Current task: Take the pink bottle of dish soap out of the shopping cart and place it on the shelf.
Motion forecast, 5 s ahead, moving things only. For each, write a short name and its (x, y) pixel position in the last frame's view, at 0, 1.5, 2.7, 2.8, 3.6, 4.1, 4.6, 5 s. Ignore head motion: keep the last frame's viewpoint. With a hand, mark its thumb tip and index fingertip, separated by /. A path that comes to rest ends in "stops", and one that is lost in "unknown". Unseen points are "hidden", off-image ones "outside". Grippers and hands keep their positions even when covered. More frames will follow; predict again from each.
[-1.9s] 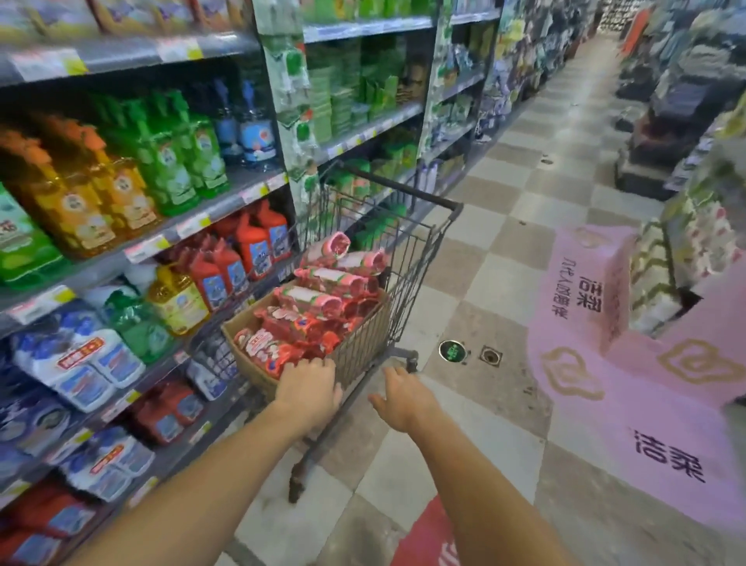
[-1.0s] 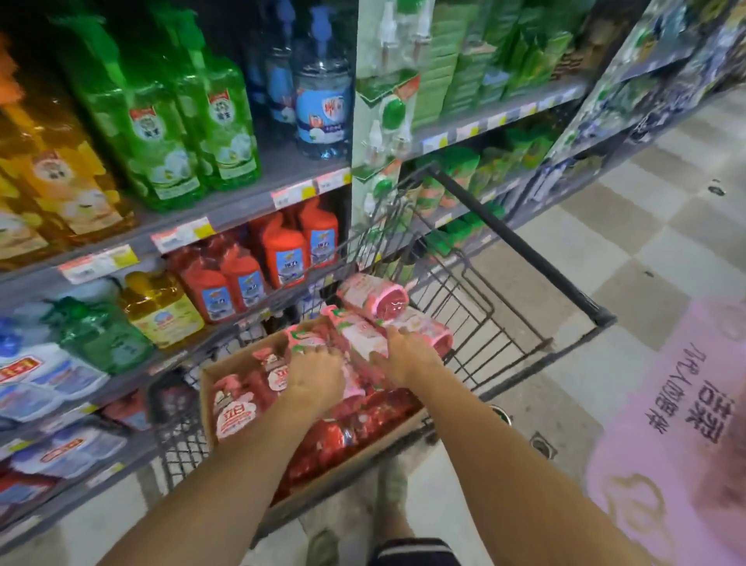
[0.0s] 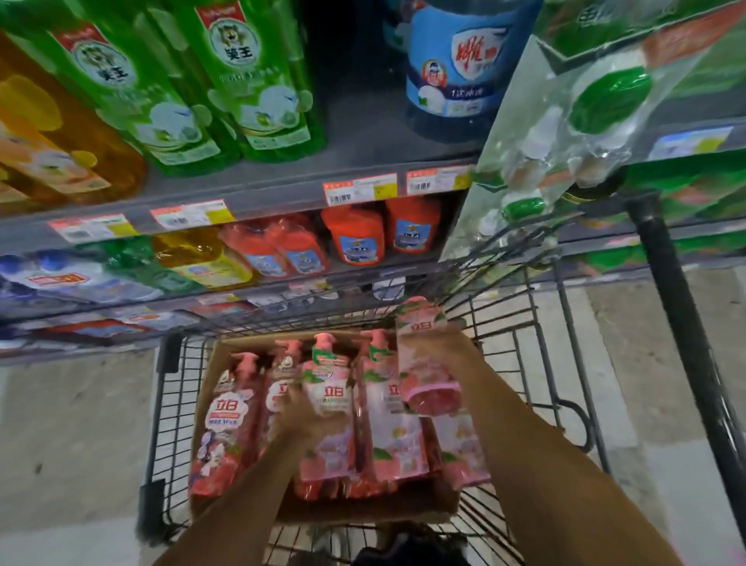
pink peach dish soap pump bottle: (326, 414) outside hidden hidden hidden hidden hidden hidden
pink peach dish soap pump bottle: (424, 356) outside hidden hidden hidden hidden hidden hidden
left hand: (355, 414)/(288, 376) outside unknown
right hand: (392, 342)/(416, 345) outside/(57, 543) unknown

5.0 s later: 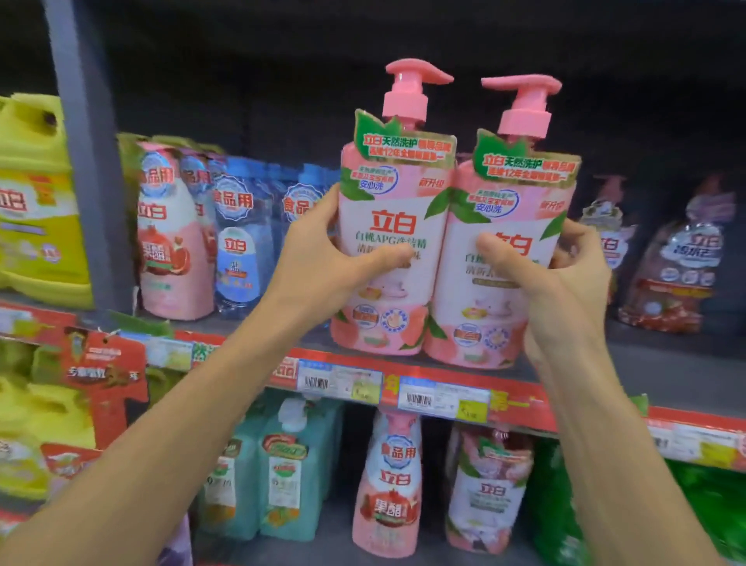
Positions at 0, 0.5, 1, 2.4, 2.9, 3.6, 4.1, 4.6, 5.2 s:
pink peach dish soap pump bottle: (389, 228) (396, 257) (403, 258) (382, 254) (384, 245) stops
pink peach dish soap pump bottle: (499, 245) (481, 266) (478, 263) (472, 269) (471, 266) (470, 264) (470, 263) (460, 254) (457, 250)
left hand: (405, 255)/(380, 207) (398, 275)/(378, 234) (398, 274)/(360, 228) (416, 291)/(339, 242) (413, 283)/(358, 249) (407, 287)/(356, 250) (422, 347)/(377, 356) stops
right hand: (480, 242)/(536, 221) (465, 258)/(509, 242) (463, 267)/(497, 256) (436, 322)/(500, 287) (441, 315)/(500, 283) (444, 314)/(500, 286) (444, 317)/(498, 298) (435, 305)/(483, 291) (432, 301)/(480, 285)

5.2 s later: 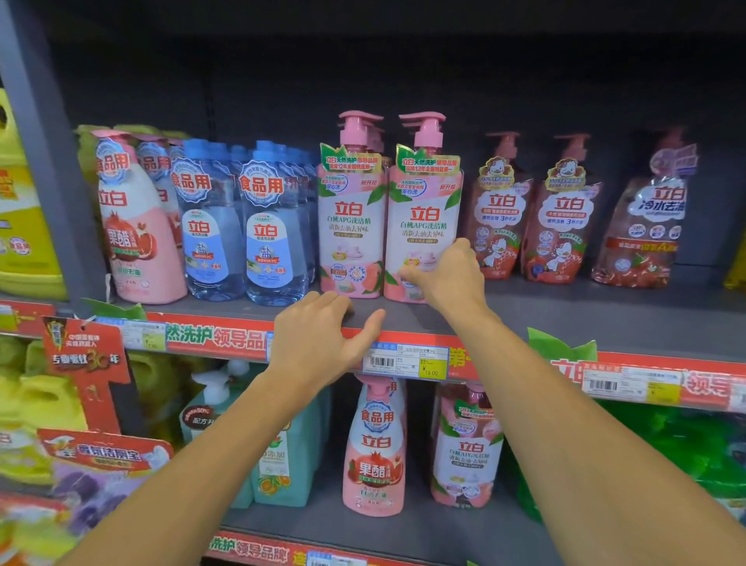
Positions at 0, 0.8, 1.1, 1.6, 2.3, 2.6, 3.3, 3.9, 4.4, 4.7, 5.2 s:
left hand: (377, 312)/(345, 322) (373, 338)/(350, 303) (382, 404)/(366, 343) outside unknown
right hand: (399, 270)/(446, 252) (409, 312)/(428, 292) (431, 408)/(459, 346) outside unknown

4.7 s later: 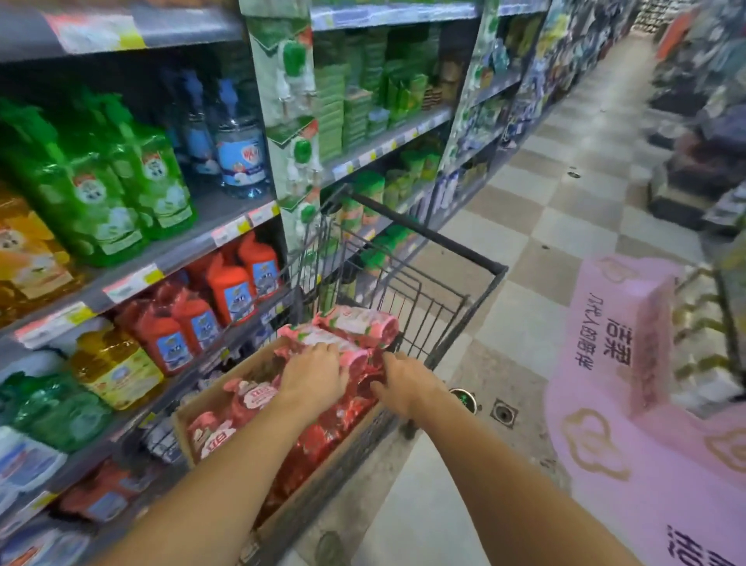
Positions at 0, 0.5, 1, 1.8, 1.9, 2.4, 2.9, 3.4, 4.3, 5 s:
pink peach dish soap pump bottle: (326, 344) (326, 344) (328, 351) (326, 362) (328, 362) (306, 372) (215, 510) hidden hidden hidden
pink peach dish soap pump bottle: (358, 323) (358, 323) (352, 323) (352, 341) (354, 341) (340, 341) (267, 420) outside hidden hidden
left hand: (347, 359)/(333, 352) (336, 329)/(322, 326) (339, 328)/(314, 333) (344, 339)/(330, 342) (344, 339)/(329, 342) (331, 346)/(301, 355) (254, 493)/(204, 494) unknown
right hand: (374, 377)/(381, 361) (352, 332)/(360, 323) (354, 308)/(363, 304) (338, 320)/(358, 319) (341, 323)/(358, 320) (335, 323)/(337, 323) (272, 433)/(270, 389) unknown

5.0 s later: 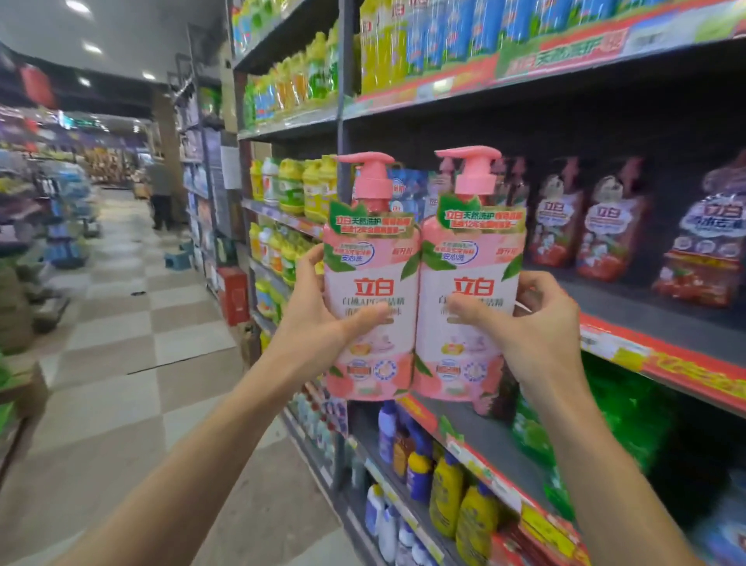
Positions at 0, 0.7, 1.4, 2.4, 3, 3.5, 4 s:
pink peach dish soap pump bottle: (371, 294) (377, 207) (410, 203) (412, 208) (415, 209) stops
pink peach dish soap pump bottle: (469, 294) (426, 213) (440, 207) (445, 213) stops
left hand: (388, 307)/(336, 240) (382, 213)/(368, 184) (405, 206)/(411, 187) (409, 209)/(414, 195) (421, 229)/(404, 202) (424, 226)/(407, 202) (419, 234)/(406, 211)
right hand: (450, 305)/(489, 285) (414, 214)/(442, 206) (431, 209)/(453, 202) (434, 220)/(456, 215) (420, 227)/(462, 213) (421, 228)/(463, 213) (423, 231)/(461, 220)

